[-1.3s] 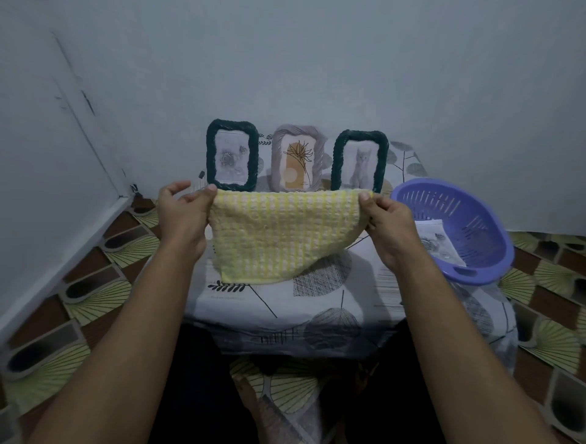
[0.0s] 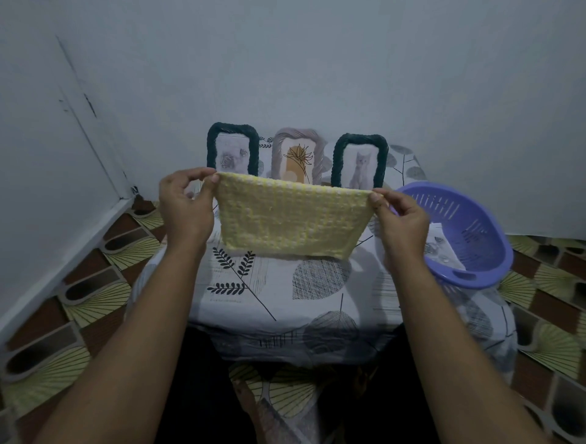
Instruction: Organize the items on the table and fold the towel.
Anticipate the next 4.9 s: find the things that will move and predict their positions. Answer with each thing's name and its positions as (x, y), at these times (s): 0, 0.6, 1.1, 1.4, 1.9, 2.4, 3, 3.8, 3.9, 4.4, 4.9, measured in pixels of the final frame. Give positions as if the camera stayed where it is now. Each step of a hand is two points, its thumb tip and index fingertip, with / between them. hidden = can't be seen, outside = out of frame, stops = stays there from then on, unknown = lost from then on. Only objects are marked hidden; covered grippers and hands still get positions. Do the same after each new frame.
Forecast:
yellow checkered towel: (291, 218) (296, 229) (297, 245) (297, 246) (281, 237) (265, 239) (290, 236) (294, 246) (295, 256) (293, 260) (293, 252)
left hand: (215, 174)/(212, 170) (269, 175)/(261, 171) (309, 199)/(303, 189) (305, 194)/(303, 186) (274, 188)/(279, 181) (239, 183)/(240, 174) (263, 191)/(262, 190) (272, 267)/(267, 267) (271, 268)/(267, 271) (272, 244)/(269, 242) (266, 235)/(259, 225)
right hand: (371, 195)/(375, 191) (339, 188)/(341, 184) (312, 194)/(311, 183) (323, 197)/(311, 185) (317, 215)/(307, 205) (304, 215)/(315, 211) (329, 205)/(327, 193) (324, 265)/(323, 265) (324, 271)/(323, 271) (311, 265)/(316, 276) (316, 240)/(322, 259)

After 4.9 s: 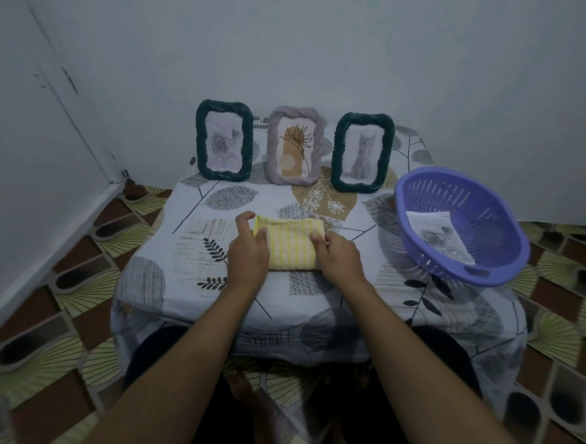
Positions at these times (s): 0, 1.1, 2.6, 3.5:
yellow checkered towel: (290, 244) (298, 247) (198, 246) (188, 226)
left hand: (260, 226)/(252, 215) (286, 241)/(276, 219) (188, 221)/(178, 226) (213, 223)/(206, 204)
right hand: (315, 231)/(321, 251) (308, 241)/(331, 228) (253, 235)/(261, 216) (253, 236)/(261, 216)

